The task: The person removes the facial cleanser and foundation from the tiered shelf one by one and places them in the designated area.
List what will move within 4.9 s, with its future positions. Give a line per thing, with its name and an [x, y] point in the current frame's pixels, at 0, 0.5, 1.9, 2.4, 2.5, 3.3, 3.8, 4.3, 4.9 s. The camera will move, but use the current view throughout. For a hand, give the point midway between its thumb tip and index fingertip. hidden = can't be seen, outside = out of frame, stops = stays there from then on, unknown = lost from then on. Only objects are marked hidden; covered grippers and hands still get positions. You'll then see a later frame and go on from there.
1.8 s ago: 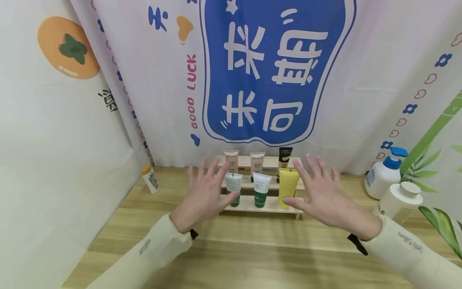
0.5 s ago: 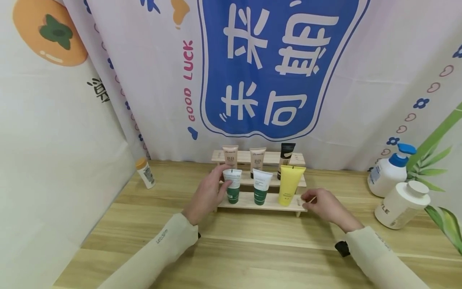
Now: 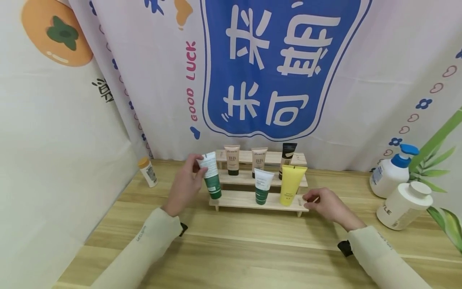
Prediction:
green and white cleanser tube: [211, 175] [200, 189] [198, 195] stops
green and white cleanser tube: [263, 186] [263, 186] [263, 186] [263, 186] [263, 186] [262, 189] [251, 190] [214, 183] [184, 184]
left hand: [200, 164] [194, 173] [206, 163] [241, 174] [244, 176] [253, 179] [242, 178] [205, 169] [178, 167]

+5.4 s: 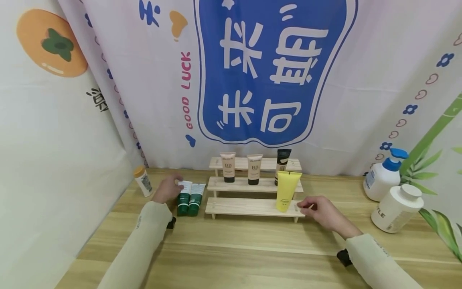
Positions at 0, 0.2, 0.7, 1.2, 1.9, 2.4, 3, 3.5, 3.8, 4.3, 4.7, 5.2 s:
yellow cleanser tube: [287, 191] [287, 191] [287, 191] [287, 191] [287, 191] [287, 192] [281, 193] [252, 191] [221, 184] [186, 191] [163, 211] [160, 216]
left hand: [177, 183] [177, 184] [175, 183] [194, 166] [264, 179] [281, 181] [272, 182] [242, 179] [214, 171] [180, 172] [159, 188] [159, 196]

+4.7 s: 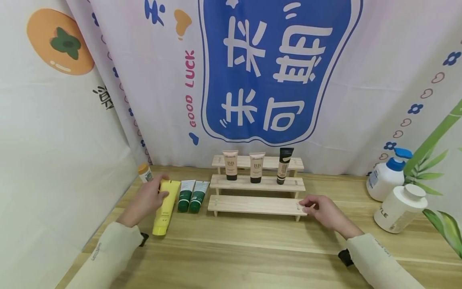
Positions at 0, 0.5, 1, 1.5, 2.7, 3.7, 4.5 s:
yellow cleanser tube: [166, 207] [164, 213] [160, 215] [166, 202] [170, 193] stops
beige BB cream tube: [231, 165] [231, 165] [231, 165] [231, 165] [231, 165] [220, 169] [185, 230]
left hand: [163, 185] [162, 193] [157, 206] [160, 203] [223, 157] [211, 159] [183, 211]

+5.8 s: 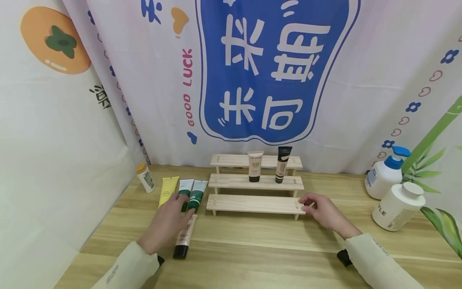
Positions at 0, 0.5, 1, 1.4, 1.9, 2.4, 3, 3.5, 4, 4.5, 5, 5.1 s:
beige BB cream tube: [255, 166] [255, 166] [255, 166] [255, 167] [251, 167] [215, 173] [168, 206] [164, 234] [171, 235] [169, 236] [170, 232] [170, 232]
left hand: [187, 205] [223, 173] [247, 159] [249, 159] [244, 161] [206, 164] [165, 187] [164, 213] [170, 215] [167, 213] [194, 183] [205, 175]

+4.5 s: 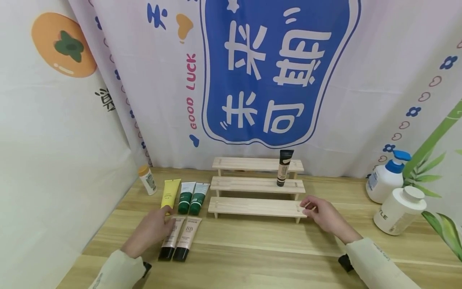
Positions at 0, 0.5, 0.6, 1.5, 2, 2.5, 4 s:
black and beige foundation tube: [284, 168] [284, 168] [284, 168] [284, 167] [278, 169] [243, 168] [158, 221]
left hand: [169, 215] [197, 185] [208, 177] [279, 156] [274, 159] [239, 156] [158, 197]

